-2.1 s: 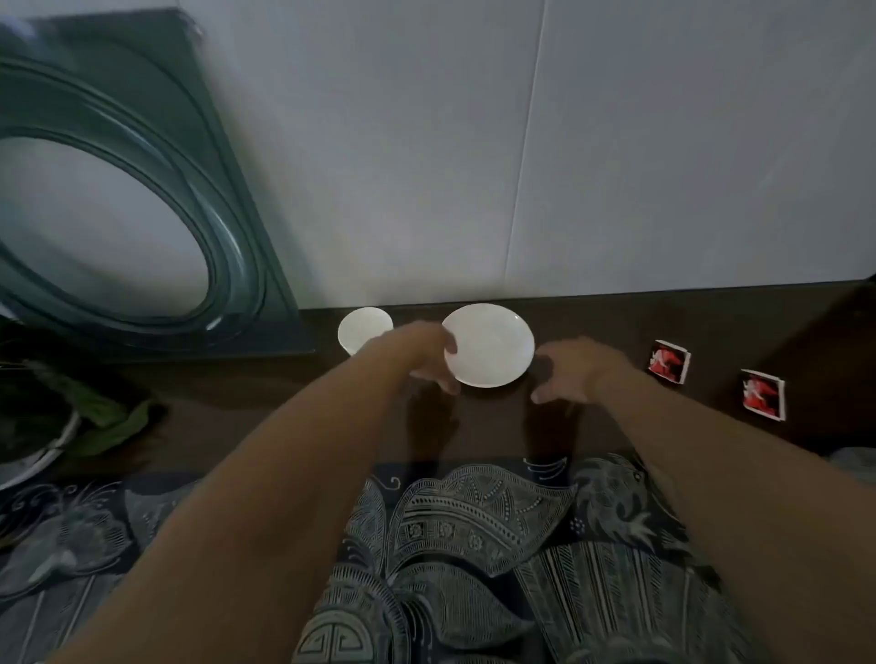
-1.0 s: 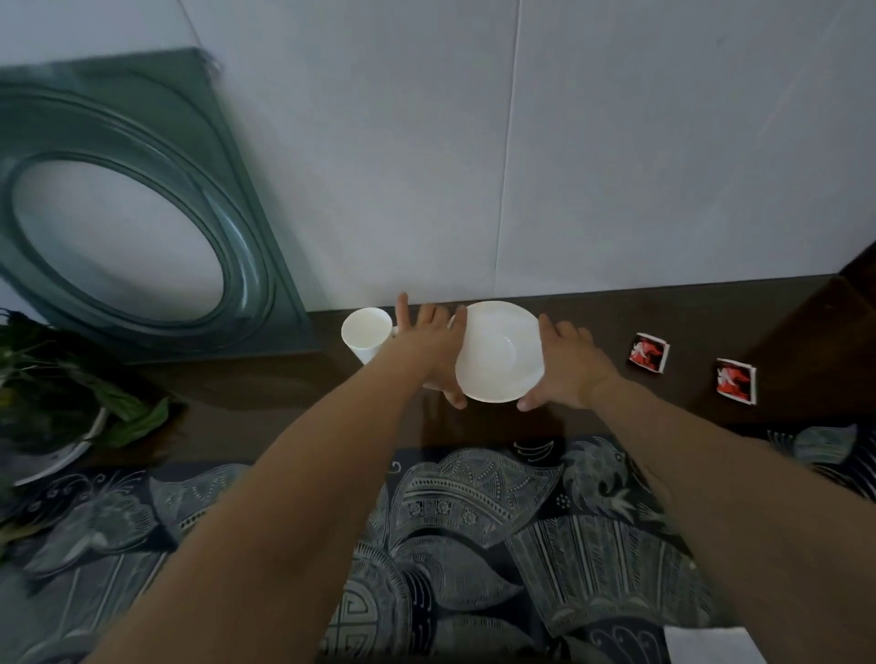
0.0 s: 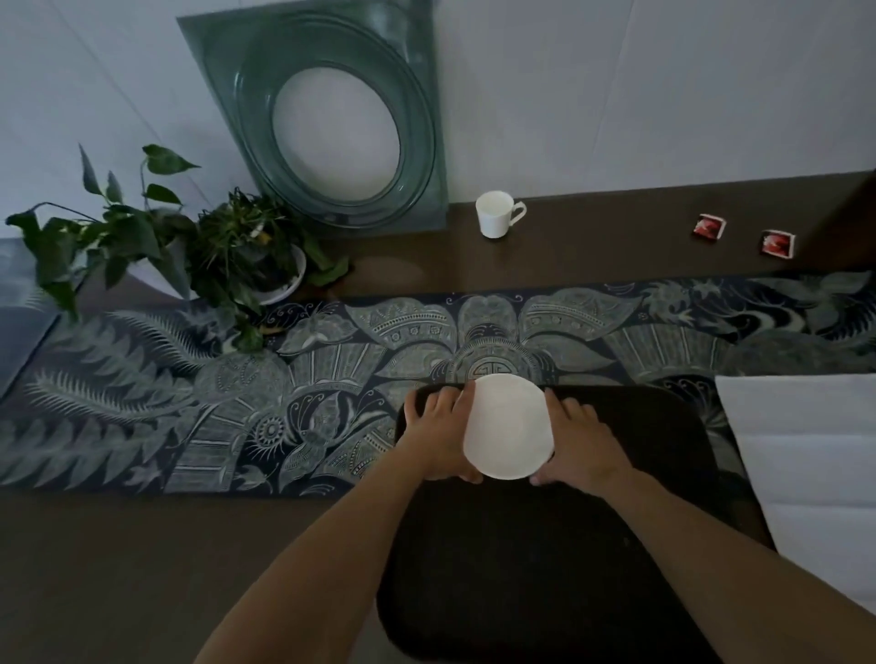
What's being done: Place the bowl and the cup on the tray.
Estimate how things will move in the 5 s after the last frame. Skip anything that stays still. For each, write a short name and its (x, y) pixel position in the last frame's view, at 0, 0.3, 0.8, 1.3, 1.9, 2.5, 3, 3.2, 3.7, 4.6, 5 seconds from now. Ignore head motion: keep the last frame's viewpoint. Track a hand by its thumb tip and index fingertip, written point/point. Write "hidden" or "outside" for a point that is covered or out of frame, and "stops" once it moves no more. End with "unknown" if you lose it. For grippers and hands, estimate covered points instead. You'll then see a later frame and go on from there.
white saucer: (508, 426) (497, 453) stops
white cup with handle: (495, 214) (495, 214) (495, 214) (495, 214) (495, 214) (495, 214) (495, 214) (495, 214) (498, 213) (497, 222) (495, 303)
left hand: (483, 479)/(473, 377) (468, 506)/(461, 408) (469, 509)/(458, 411) (472, 509)/(458, 411) (473, 510)/(462, 413) (472, 349)/(471, 339) (462, 251)/(465, 245) (472, 227)/(472, 218) (487, 232)/(487, 197) (476, 239)/(488, 197) (473, 326)/(485, 271)
right hand: (531, 479)/(551, 385) (516, 508)/(535, 417) (514, 506)/(533, 417) (516, 504)/(533, 415) (536, 501)/(535, 418) (552, 351)/(560, 356) (542, 254)/(544, 252) (541, 227)/(541, 222) (523, 208)/(518, 201) (531, 216)/(525, 219) (532, 305)/(530, 296)

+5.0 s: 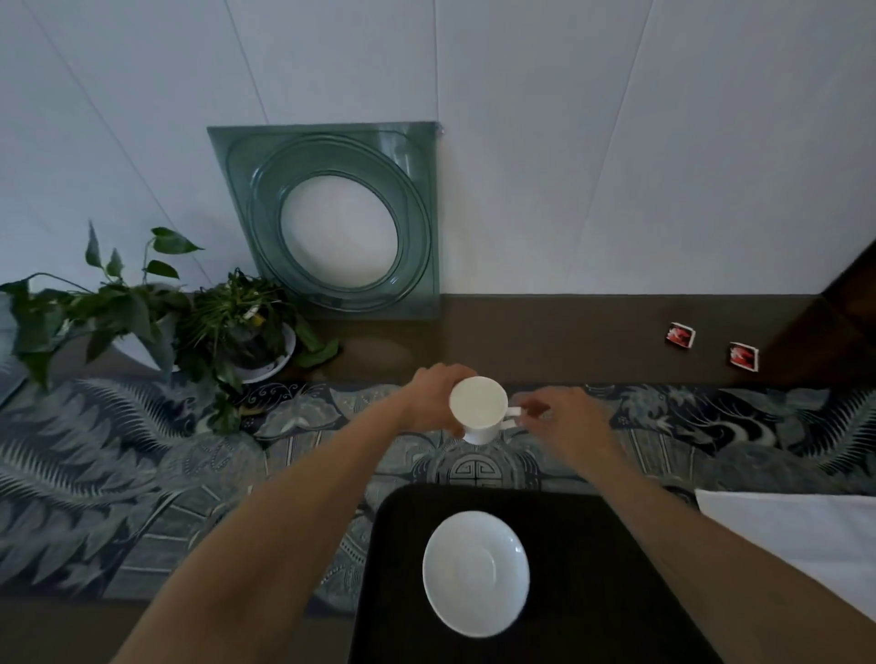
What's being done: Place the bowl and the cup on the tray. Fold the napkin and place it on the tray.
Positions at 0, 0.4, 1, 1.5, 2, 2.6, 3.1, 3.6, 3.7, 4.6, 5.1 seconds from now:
white cup with handle: (480, 409) (479, 531) (476, 570) stops
left hand: (458, 433)/(472, 376) (458, 562)/(471, 489) (440, 579)/(482, 524) (436, 574)/(468, 514) (481, 578)/(490, 535) outside outside outside outside outside outside
right hand: (516, 414)/(515, 404) (515, 545)/(516, 532) (502, 614)/(508, 601) (498, 622)/(505, 607) outside/(639, 663) outside outside outside outside outside outside

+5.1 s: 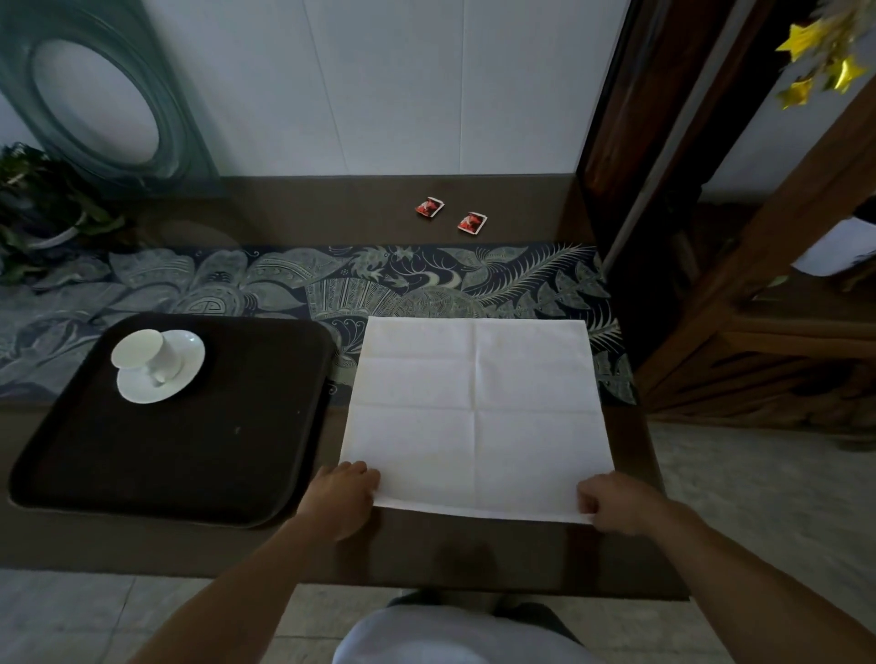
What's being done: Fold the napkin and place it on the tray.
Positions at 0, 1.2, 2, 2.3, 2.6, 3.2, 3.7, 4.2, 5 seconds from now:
white cloth napkin: (475, 409) (477, 374) (476, 362) (476, 362) (476, 362) (474, 364) (475, 365) (526, 347) (531, 362)
left hand: (367, 491)/(373, 485) (379, 319)/(382, 317) (466, 386)/(463, 357) (462, 392)/(457, 364) (403, 388)/(388, 359) (386, 375)/(361, 352) (369, 347)/(363, 349) (512, 309)/(510, 311) (575, 357)/(569, 356)
right hand: (599, 519)/(585, 514) (567, 323)/(563, 322) (475, 378)/(483, 355) (481, 386)/(488, 359) (546, 384)/(568, 358) (544, 413)/(561, 385) (558, 409)/(572, 380) (582, 400)/(582, 379) (608, 405)/(610, 377)

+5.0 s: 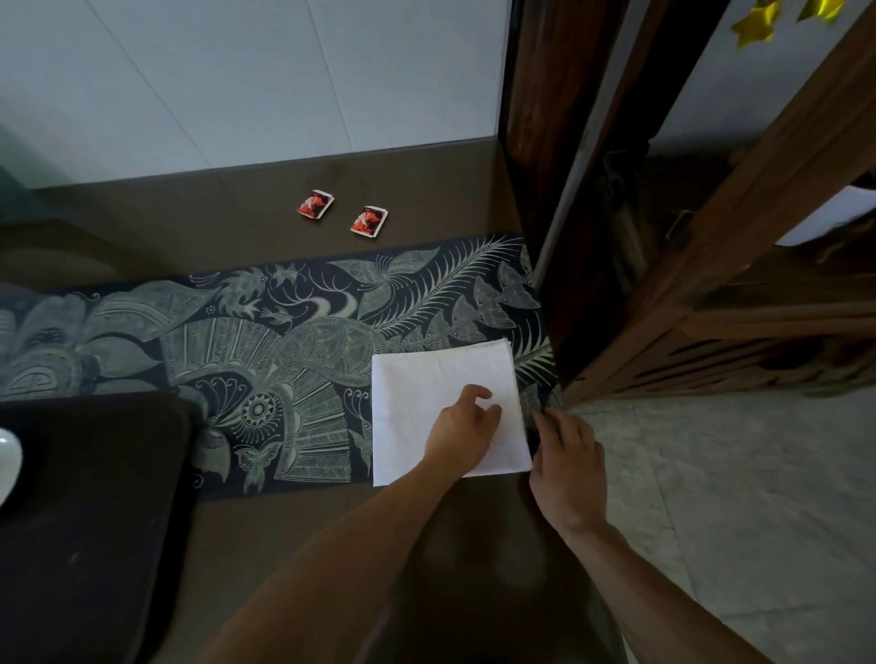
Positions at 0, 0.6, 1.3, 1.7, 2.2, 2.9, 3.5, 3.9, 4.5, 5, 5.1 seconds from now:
white cloth napkin: (445, 411) (444, 412) (444, 412) (444, 412) (451, 415) (446, 435) (448, 446) stops
left hand: (493, 405)/(488, 400) (434, 419)/(425, 383) (407, 414)/(388, 370) (390, 387)/(383, 359) (381, 360)/(387, 349) (376, 397)/(383, 387) (373, 475)/(382, 462) (380, 483)/(381, 475) (430, 441)/(424, 399) (407, 449)/(386, 403) (407, 449)/(386, 402)
right hand: (539, 458)/(540, 420) (446, 414)/(453, 375) (470, 412)/(482, 370) (493, 383)/(498, 346) (490, 349)/(480, 336) (499, 392)/(488, 376) (504, 471)/(497, 455) (516, 491)/(510, 475) (442, 443)/(446, 400) (482, 440)/(497, 393) (481, 438)/(496, 392)

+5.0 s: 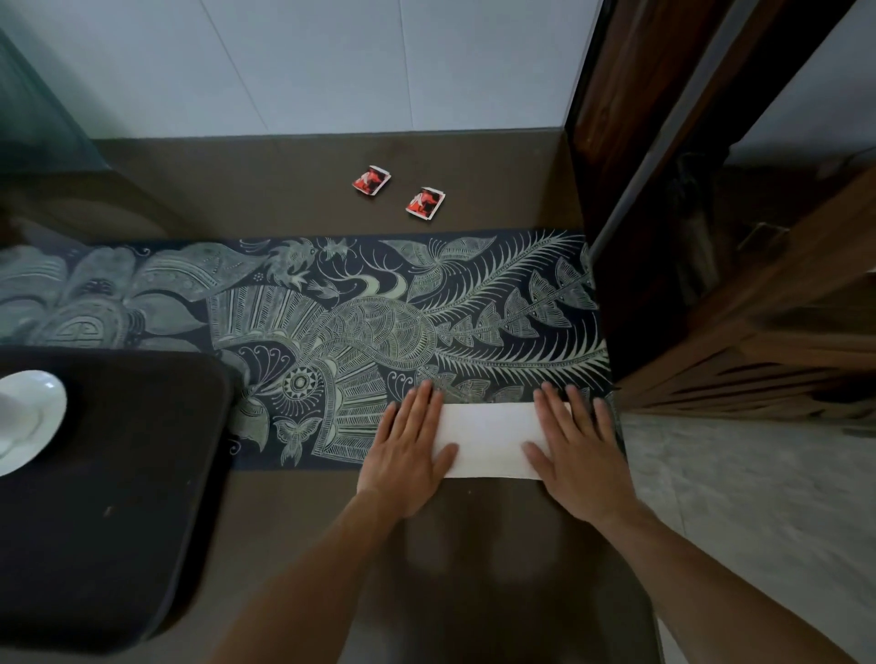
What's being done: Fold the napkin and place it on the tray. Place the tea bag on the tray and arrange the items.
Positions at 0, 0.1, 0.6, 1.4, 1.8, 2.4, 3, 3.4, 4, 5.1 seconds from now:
white cloth napkin: (490, 440) (490, 440) (499, 444) (390, 452) (51, 562) outside (19, 581) (38, 573) (35, 574) outside
left hand: (450, 440)/(432, 391) (450, 440)/(432, 390) (424, 423)/(430, 396) (290, 428)/(291, 421) outside outside outside/(7, 511) (16, 539)/(25, 510) (22, 538)/(18, 501) (215, 504)/(235, 469)
right hand: (529, 440)/(547, 393) (529, 438)/(546, 392) (559, 422)/(562, 399) (493, 415)/(498, 401) (230, 477)/(222, 465) (62, 564)/(66, 537) (138, 558)/(170, 513) (155, 548)/(186, 504) (157, 547)/(189, 522) (329, 505)/(355, 479)

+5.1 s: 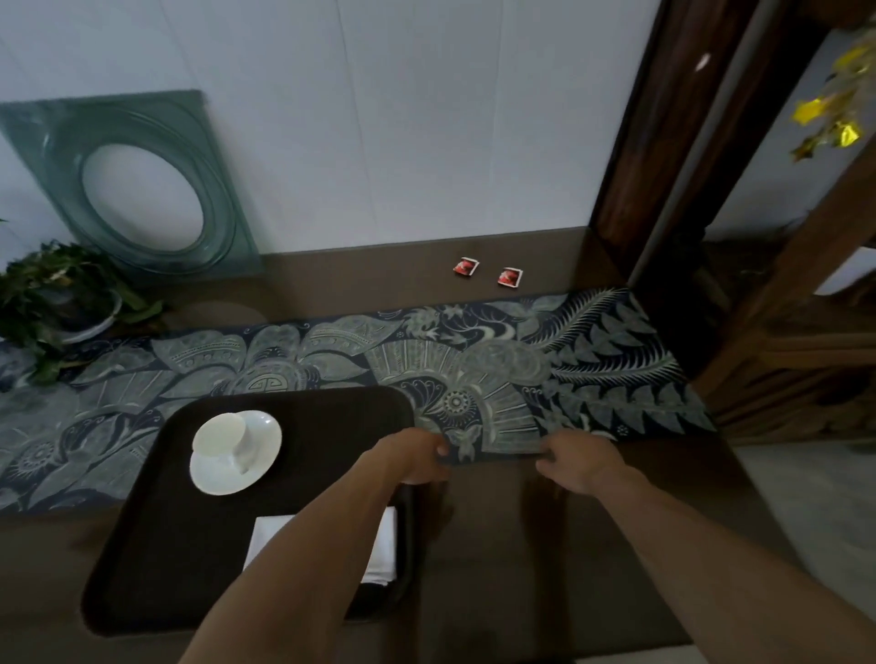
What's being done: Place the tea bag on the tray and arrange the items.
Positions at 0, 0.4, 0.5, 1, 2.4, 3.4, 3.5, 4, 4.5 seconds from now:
red tea bag packet: (465, 267) (465, 267) (465, 267) (465, 267) (462, 270) (451, 398) (442, 421) (363, 461) (294, 447)
red tea bag packet: (509, 277) (509, 277) (509, 277) (509, 277) (507, 280) (503, 381) (500, 401) (449, 436) (367, 439)
left hand: (444, 472)/(441, 455) (503, 444)/(490, 433) (506, 434)/(493, 427) (486, 392)/(476, 387) (462, 274)/(461, 259) (448, 393)/(453, 388) (436, 419)/(442, 411) (361, 459)/(366, 449) (287, 444)/(298, 437)
right hand: (533, 460)/(536, 449) (590, 423)/(586, 418) (592, 413)/(590, 415) (562, 378)/(565, 381) (505, 282)/(507, 269) (499, 368)/(494, 368) (494, 391)/(489, 390) (447, 425)/(442, 426) (364, 431)/(363, 423)

